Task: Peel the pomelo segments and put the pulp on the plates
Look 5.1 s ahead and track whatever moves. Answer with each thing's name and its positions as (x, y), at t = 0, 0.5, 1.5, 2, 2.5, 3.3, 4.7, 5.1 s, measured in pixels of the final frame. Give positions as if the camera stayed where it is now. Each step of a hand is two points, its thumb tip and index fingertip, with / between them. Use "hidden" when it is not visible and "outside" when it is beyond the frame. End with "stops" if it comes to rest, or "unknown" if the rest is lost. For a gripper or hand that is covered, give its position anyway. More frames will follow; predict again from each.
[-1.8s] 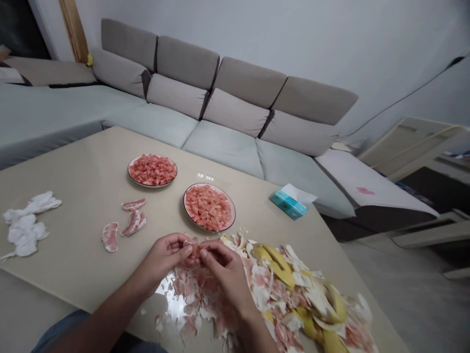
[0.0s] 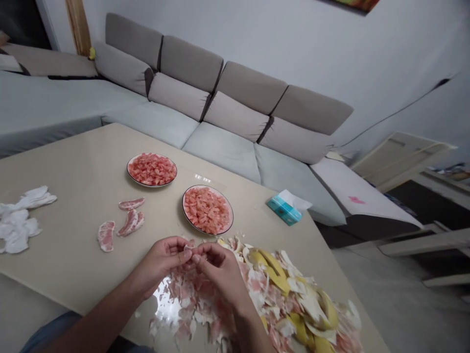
partly peeled pomelo piece: (191, 251) (191, 251) (185, 246) (188, 245) (193, 252) (193, 254) (192, 245) (205, 245)
left hand: (195, 252)/(192, 251) (194, 253)/(192, 249) (184, 239)/(185, 239) (190, 246)/(190, 243) (195, 248)/(197, 243) (194, 253)/(197, 245) (189, 240)/(188, 238) (182, 235)/(181, 231)
right hand: (192, 255)/(192, 255) (190, 257)/(194, 256) (200, 249)/(196, 242) (215, 230)/(213, 217) (200, 250)/(195, 246) (196, 251)/(193, 253) (198, 247)/(198, 251) (209, 241)/(207, 246)

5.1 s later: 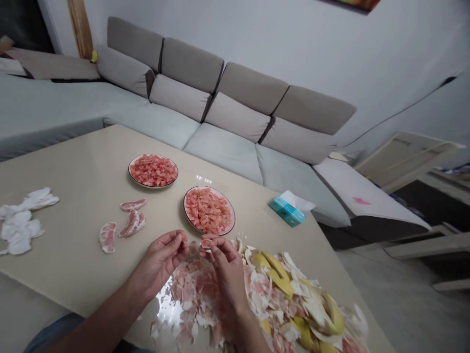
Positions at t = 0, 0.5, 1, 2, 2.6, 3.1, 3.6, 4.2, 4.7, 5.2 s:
partly peeled pomelo piece: (206, 246) (212, 245) (206, 250) (196, 255) (196, 254) (193, 252) (197, 248) (199, 248) (194, 252) (195, 256)
left hand: (184, 237)/(183, 232) (205, 217)/(203, 214) (209, 251)/(211, 244) (200, 256)/(195, 250) (194, 248)/(196, 245) (194, 251)/(188, 244) (185, 241)/(181, 231) (197, 255)/(201, 248) (193, 256)/(197, 256) (198, 259)/(198, 264)
right hand: (211, 242)/(209, 247) (209, 245)/(208, 249) (203, 250)/(202, 253) (198, 256)/(198, 260) (201, 247)/(199, 250) (193, 255)/(193, 253) (203, 246)/(198, 247) (203, 248)/(197, 249) (198, 250)/(194, 256) (216, 237)/(210, 240)

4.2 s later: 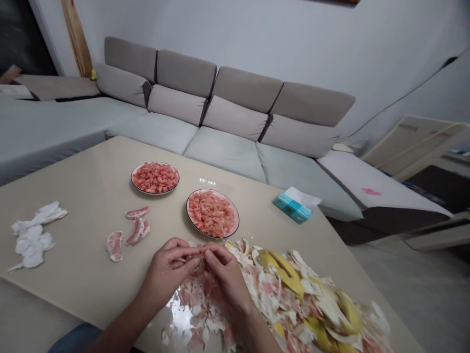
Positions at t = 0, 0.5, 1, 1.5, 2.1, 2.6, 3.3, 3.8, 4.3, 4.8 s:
partly peeled pomelo piece: (202, 252) (198, 256) (199, 260) (199, 255) (206, 267) (211, 266) (213, 265) (210, 266) (210, 271) (212, 276)
left hand: (200, 259)/(204, 252) (197, 260)/(201, 260) (202, 263)/(203, 268) (201, 261)/(199, 243) (209, 275)/(206, 265) (212, 276)/(205, 261) (213, 271)/(207, 251) (210, 272)/(205, 259) (210, 271)/(212, 267) (212, 277)/(211, 276)
right hand: (206, 251)/(201, 253) (202, 254)/(198, 260) (218, 240)/(213, 244) (218, 235)/(214, 226) (208, 267)/(207, 268) (214, 261)/(212, 271) (220, 259)/(215, 265) (211, 265)/(209, 265) (214, 264)/(213, 266) (215, 270)/(215, 276)

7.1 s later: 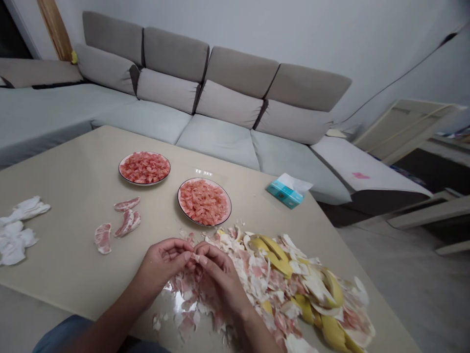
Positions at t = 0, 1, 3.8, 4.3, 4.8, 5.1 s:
pink pomelo segment with white membrane: (126, 223) (126, 223) (128, 223) (187, 268) (179, 251) (179, 252)
left hand: (196, 254)/(193, 252) (193, 251)/(194, 248) (134, 232)/(139, 213) (188, 267)/(189, 255) (177, 242)/(176, 246) (178, 244)/(177, 247)
right hand: (200, 257)/(198, 263) (209, 250)/(208, 251) (207, 261)/(198, 255) (192, 273)/(193, 254) (184, 271)/(184, 262) (192, 268)/(183, 266)

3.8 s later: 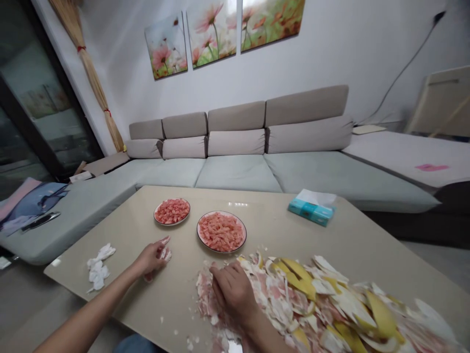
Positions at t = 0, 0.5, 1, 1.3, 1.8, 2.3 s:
pink pomelo segment with white membrane: (162, 253) (195, 272) (191, 263) (192, 265) (192, 265) (196, 266)
left hand: (167, 262)/(170, 247) (202, 279)/(202, 270) (193, 261)/(193, 265) (194, 263)/(195, 267) (196, 268)/(198, 254) (204, 277)/(205, 261)
right hand: (216, 274)/(209, 270) (204, 283)/(203, 267) (201, 285)/(200, 278) (208, 284)/(201, 283) (215, 278)/(215, 289) (208, 274)/(206, 279)

